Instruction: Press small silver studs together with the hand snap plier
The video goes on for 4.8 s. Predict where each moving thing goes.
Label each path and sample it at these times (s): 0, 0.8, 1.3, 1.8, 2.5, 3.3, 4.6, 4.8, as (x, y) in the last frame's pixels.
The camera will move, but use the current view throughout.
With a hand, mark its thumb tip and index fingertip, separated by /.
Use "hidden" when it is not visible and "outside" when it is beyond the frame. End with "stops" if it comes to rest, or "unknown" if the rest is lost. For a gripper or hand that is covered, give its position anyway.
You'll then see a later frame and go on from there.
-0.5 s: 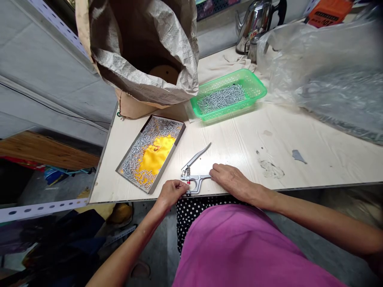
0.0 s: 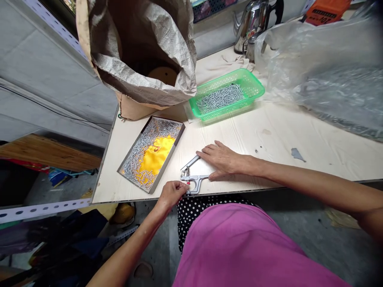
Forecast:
silver hand snap plier: (195, 175) (206, 169) (205, 164) (193, 175) (190, 179) (193, 175) (196, 173) (197, 173)
small silver stud: hidden hidden hidden hidden hidden (181, 179) (190, 184) (191, 185)
left hand: (191, 185)/(187, 191) (210, 178)/(208, 162) (209, 169)/(204, 158) (231, 193)/(223, 171) (142, 173)/(147, 172) (178, 181)/(179, 179) (193, 184)/(190, 188) (195, 185)/(191, 189)
right hand: (210, 179)/(197, 154) (218, 176)/(213, 163) (212, 167)/(210, 158) (199, 150)/(197, 148) (188, 136)/(190, 140) (208, 173)/(209, 177) stops

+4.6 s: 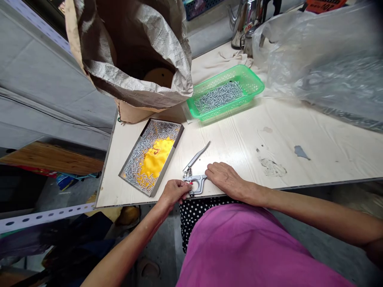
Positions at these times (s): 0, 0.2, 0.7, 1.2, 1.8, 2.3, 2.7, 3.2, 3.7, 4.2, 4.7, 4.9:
silver hand snap plier: (196, 176) (197, 176) (197, 176) (197, 176) (208, 170) (200, 166) (196, 174) (197, 177) (196, 175) (193, 179) stops
left hand: (194, 187)/(191, 190) (195, 187)/(192, 191) (197, 188)/(192, 192) (196, 183)/(192, 180) (212, 176)/(209, 165) (217, 180)/(213, 162) (232, 193)/(223, 176) (224, 187)/(223, 175) (229, 189)/(225, 173) (189, 203)/(195, 194) (158, 174)/(160, 174) (155, 171)/(158, 174)
right hand: (212, 174)/(211, 179) (212, 175)/(211, 180) (214, 181)/(201, 155) (211, 177)/(203, 164) (218, 170)/(217, 165) (213, 164)/(209, 151) unknown

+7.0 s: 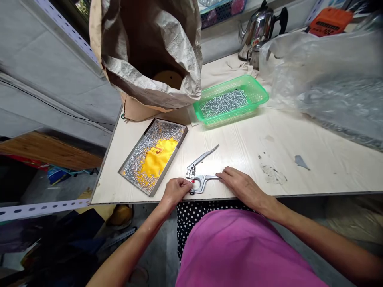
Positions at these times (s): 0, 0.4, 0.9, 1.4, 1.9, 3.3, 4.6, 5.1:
silver hand snap plier: (200, 176) (200, 176) (199, 179) (199, 179) (208, 174) (196, 176) (193, 180) (196, 177)
left hand: (194, 183)/(192, 188) (196, 186)/(190, 192) (197, 190)/(192, 195) (198, 190)/(193, 194) (211, 183)/(212, 165) (233, 195)/(228, 177) (156, 174)/(157, 177) (172, 179)/(171, 180)
right hand: (223, 179)/(217, 180) (227, 178)/(221, 183) (216, 183)/(207, 157) (216, 182)/(205, 162) (218, 182)/(206, 160) (208, 149)/(209, 149) (206, 164)/(202, 163) (212, 179)/(212, 182)

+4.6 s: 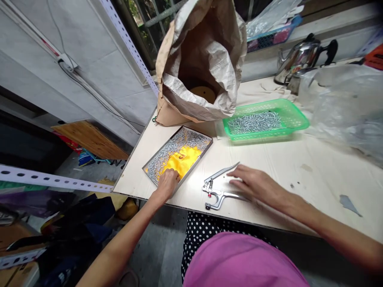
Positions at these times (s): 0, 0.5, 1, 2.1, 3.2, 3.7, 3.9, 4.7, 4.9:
silver hand snap plier: (217, 192) (218, 190) (220, 191) (219, 192) (235, 182) (234, 180) (222, 179) (215, 185) (215, 185)
small silver stud: hidden (194, 185) (212, 198) (213, 202) hidden hidden hidden hidden hidden
left hand: (178, 177)/(177, 180) (196, 185)/(193, 186) (216, 199)/(210, 201) (221, 205)/(208, 208) (244, 191)/(239, 180) (243, 182)/(235, 180) (242, 199)/(240, 179) (212, 222)/(216, 210) (211, 223)/(216, 213)
right hand: (234, 179)/(228, 177) (235, 195)/(234, 199) (236, 195)/(235, 198) (236, 201)/(225, 172) (245, 188)/(241, 181) (241, 180)/(239, 180) (244, 192)/(238, 170) (207, 198)/(209, 200) (207, 200)/(208, 201)

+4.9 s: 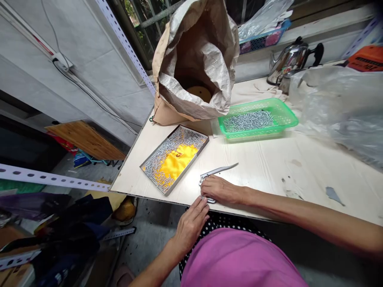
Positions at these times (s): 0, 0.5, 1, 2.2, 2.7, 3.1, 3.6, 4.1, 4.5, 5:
silver hand snap plier: (211, 182) (212, 186) (213, 181) (213, 181) (214, 182) (213, 183) (213, 187) (213, 187) (222, 184) (226, 181)
small silver stud: hidden hidden hidden (197, 180) (206, 188) (206, 191) (208, 197) (207, 198) hidden hidden
left hand: (207, 217)/(212, 207) (223, 218)/(223, 204) (212, 218)/(213, 210) (199, 182)/(197, 183) (207, 187)/(204, 192) (207, 190)/(205, 194) (214, 198)/(206, 202) (211, 196)/(203, 204) (229, 195)/(229, 176) (232, 184)/(228, 182)
right hand: (203, 195)/(204, 197) (227, 167)/(226, 170) (204, 195)/(207, 194) (217, 136)/(216, 136) (229, 189)/(228, 185) (235, 188)/(234, 191) (234, 196)/(225, 165) (233, 193)/(232, 177) (234, 197)/(232, 179) (235, 181)/(235, 183)

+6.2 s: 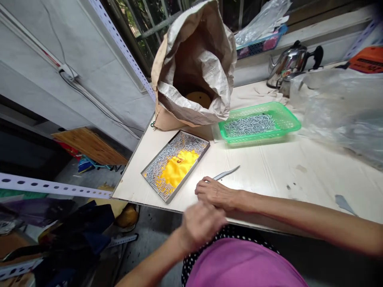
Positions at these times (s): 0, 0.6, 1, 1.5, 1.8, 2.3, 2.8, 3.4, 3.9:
small silver stud: hidden hidden hidden hidden hidden (207, 195) (209, 201) (209, 203) (209, 205)
left hand: (222, 220)/(225, 218) (180, 152)/(177, 146) (174, 175)/(175, 165) (184, 164)/(184, 166) (183, 162)/(183, 165) (208, 195)/(207, 198) (210, 199)/(207, 204) (211, 204)/(205, 209) (213, 207)/(207, 211)
right hand: (202, 202)/(204, 202) (234, 136)/(232, 132) (199, 148)/(197, 149) (216, 178)/(213, 178) (232, 205)/(227, 202) (237, 201)/(232, 201) (240, 202)/(233, 202) (244, 202)/(239, 208) (234, 204)/(232, 188)

